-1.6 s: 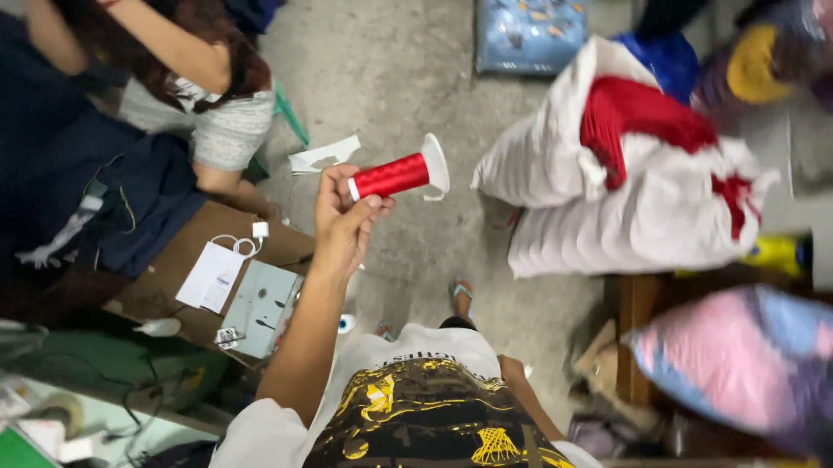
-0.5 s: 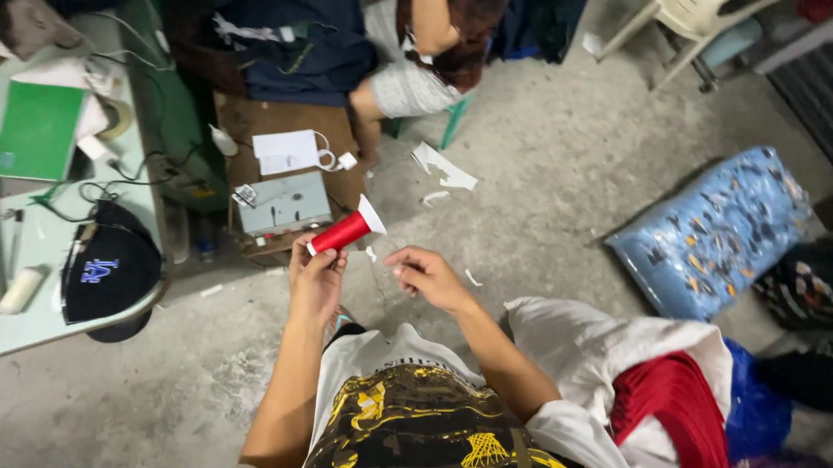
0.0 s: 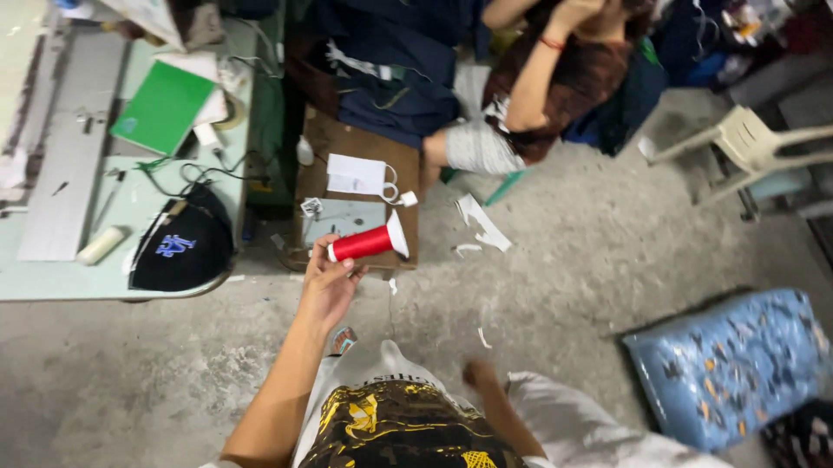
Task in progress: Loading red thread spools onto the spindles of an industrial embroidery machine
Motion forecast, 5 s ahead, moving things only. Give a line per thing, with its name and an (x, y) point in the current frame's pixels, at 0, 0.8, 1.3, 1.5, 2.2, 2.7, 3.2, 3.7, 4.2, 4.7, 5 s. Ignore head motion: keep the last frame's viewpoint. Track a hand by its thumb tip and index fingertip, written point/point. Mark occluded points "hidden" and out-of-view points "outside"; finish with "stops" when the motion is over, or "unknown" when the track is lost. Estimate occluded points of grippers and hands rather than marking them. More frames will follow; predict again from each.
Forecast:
red thread spool with white base: (364, 243) (421, 162) (473, 165) (467, 175) (404, 204) (360, 221) (265, 342) outside outside outside outside
left hand: (354, 261)/(335, 239) (419, 182)/(394, 171) (475, 189)/(456, 175) (471, 195)/(452, 180) (407, 232)/(391, 212) (360, 245)/(340, 225) (264, 355)/(252, 334) outside outside outside outside
right hand: (465, 350)/(465, 360) (470, 230)/(491, 198) (473, 214)/(490, 162) (474, 215)/(485, 167) (415, 254)/(425, 203) (376, 258)/(387, 218) (274, 324)/(264, 317) outside outside outside outside

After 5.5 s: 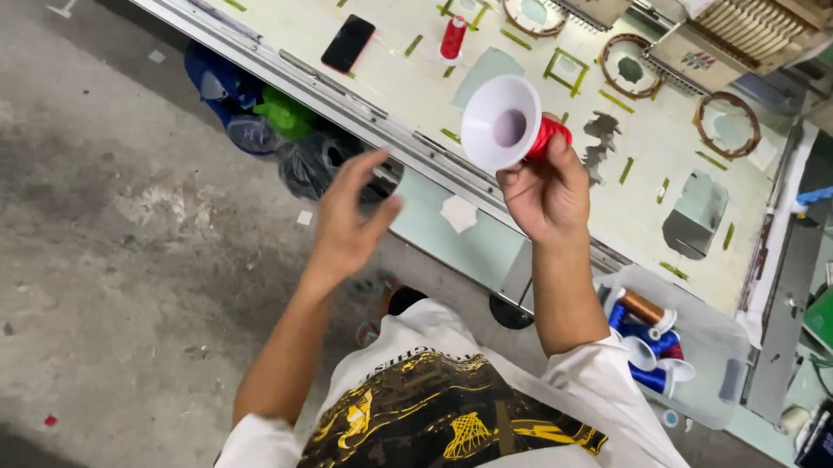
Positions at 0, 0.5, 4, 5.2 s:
red thread spool with white base: (527, 131) outside hidden hidden
left hand: (400, 203)/(388, 155) (339, 24)/(343, 29) (181, 232)/(197, 231) (628, 381)/(625, 384)
right hand: (558, 139)/(538, 134) outside (394, 215)/(407, 202) (721, 371)/(720, 370)

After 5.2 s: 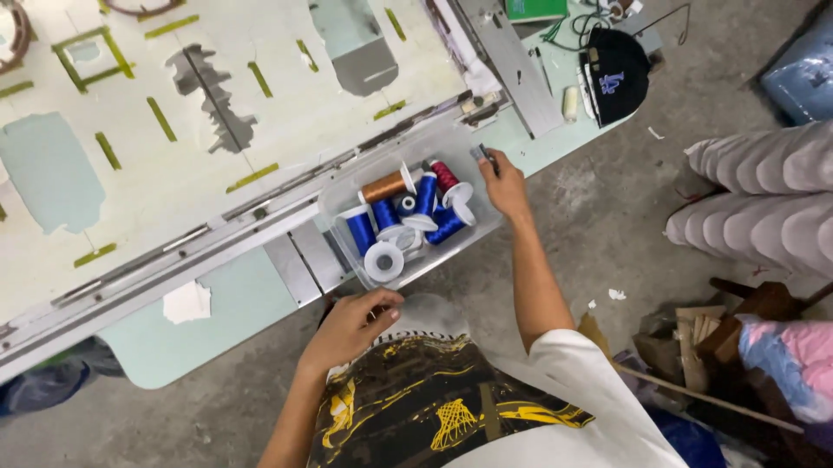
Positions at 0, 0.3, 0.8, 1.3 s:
clear plastic bin of thread spools: (410, 214) (413, 205) (455, 204) hidden
left hand: (397, 308)/(405, 302) (424, 308)/(430, 304) (626, 252)/(619, 251) (710, 181)/(699, 185)
right hand: (483, 159)/(487, 152) (483, 158)/(483, 155) (592, 214)/(590, 204) (752, 146)/(736, 147)

